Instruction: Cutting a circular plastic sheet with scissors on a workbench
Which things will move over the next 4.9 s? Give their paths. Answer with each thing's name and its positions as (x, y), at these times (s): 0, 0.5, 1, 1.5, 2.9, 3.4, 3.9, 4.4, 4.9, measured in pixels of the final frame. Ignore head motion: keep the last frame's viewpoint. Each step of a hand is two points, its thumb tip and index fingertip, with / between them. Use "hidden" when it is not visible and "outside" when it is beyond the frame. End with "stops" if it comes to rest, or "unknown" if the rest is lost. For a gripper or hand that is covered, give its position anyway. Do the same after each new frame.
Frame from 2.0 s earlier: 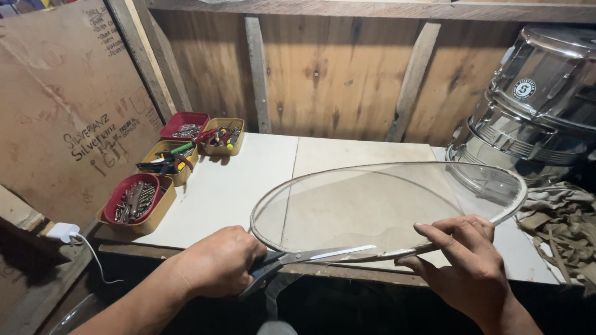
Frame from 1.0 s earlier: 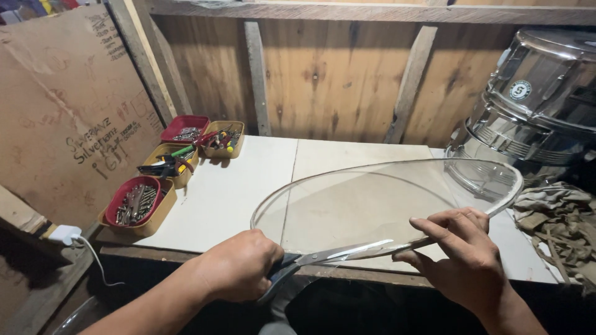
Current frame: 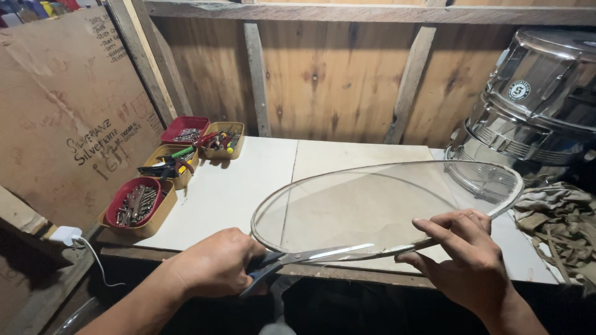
round clear plastic drumhead with metal rim: (386, 209) (385, 209) (385, 206) (383, 209) (357, 244) (360, 242) (405, 231) (401, 226) (401, 221)
large scissors with dark handles: (293, 258) (294, 259) (307, 256) (319, 258) (292, 320) (287, 320) (318, 306) (326, 292) (327, 280)
left hand: (256, 283)/(249, 274) (247, 279)/(248, 272) (260, 275)/(262, 272) (274, 278)/(271, 274) outside/(240, 320) outside/(256, 322) (280, 326)/(270, 322) (281, 313)/(276, 303) (273, 299)/(275, 290)
right hand: (397, 257)/(417, 224) (402, 257)/(419, 224) (399, 255)/(417, 221) (397, 253)/(411, 224) outside/(434, 296) (407, 323)/(417, 311) (449, 301)/(465, 279) (451, 289)/(464, 264) (451, 275)/(462, 246)

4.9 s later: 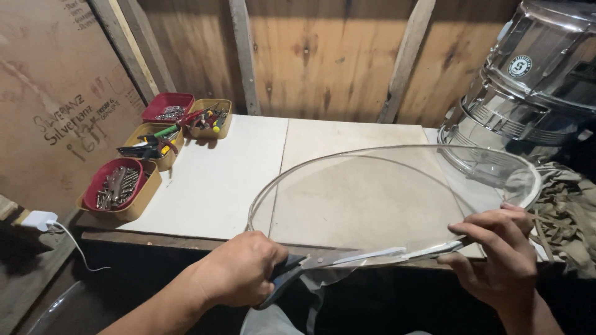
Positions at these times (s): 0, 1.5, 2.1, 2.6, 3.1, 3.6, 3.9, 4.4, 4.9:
round clear plastic drumhead with metal rim: (393, 203) (381, 201) (380, 201) (378, 199) (378, 199) (372, 199) (368, 203) (358, 211) (357, 211)
large scissors with dark handles: (317, 262) (313, 254) (303, 254) (307, 256) (309, 254) (320, 253) (306, 263) (301, 271) (304, 273)
left hand: (262, 283)/(263, 274) (283, 296)/(271, 267) (268, 290)/(256, 274) (274, 297)/(260, 274) (260, 279)/(260, 273) (269, 274)/(272, 269) (254, 284)/(258, 278) (246, 291)/(247, 285) (262, 307)/(249, 288)
right hand: (442, 257)/(455, 229) (409, 256)/(425, 225) (413, 253)/(430, 225) (405, 252)/(422, 224) (402, 252)/(420, 224) (384, 256)/(416, 216) (397, 266)/(423, 223) (402, 270)/(431, 241) (396, 269)/(424, 243)

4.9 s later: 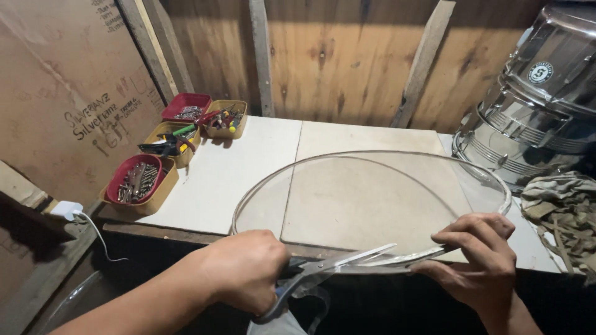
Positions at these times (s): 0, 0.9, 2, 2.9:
round clear plastic drumhead with metal rim: (371, 208) (365, 204) (370, 201) (359, 221)
large scissors with dark handles: (317, 267) (323, 252) (332, 250) (332, 253)
long clear plastic offcut strip: (315, 294) (315, 294) (339, 287) (332, 309)
left hand: (275, 297)/(263, 279) (299, 298)/(278, 269) (302, 282)/(289, 254) (303, 269)/(297, 255)
right hand: (409, 266)/(437, 241) (433, 265)/(434, 234) (372, 236)/(381, 241) (361, 195)/(365, 205)

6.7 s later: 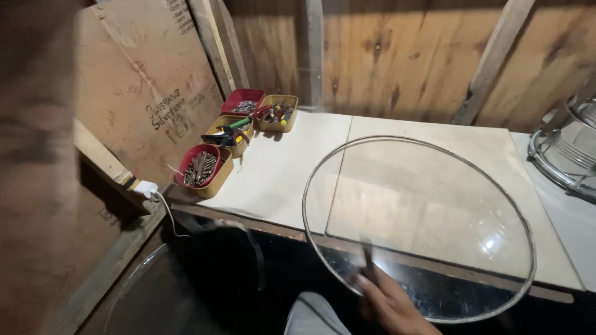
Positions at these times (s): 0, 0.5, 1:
large scissors with dark handles: (372, 272) (309, 253) (417, 269)
right hand: (361, 279)/(355, 267) (287, 270)/(294, 252) (391, 279)/(387, 268)

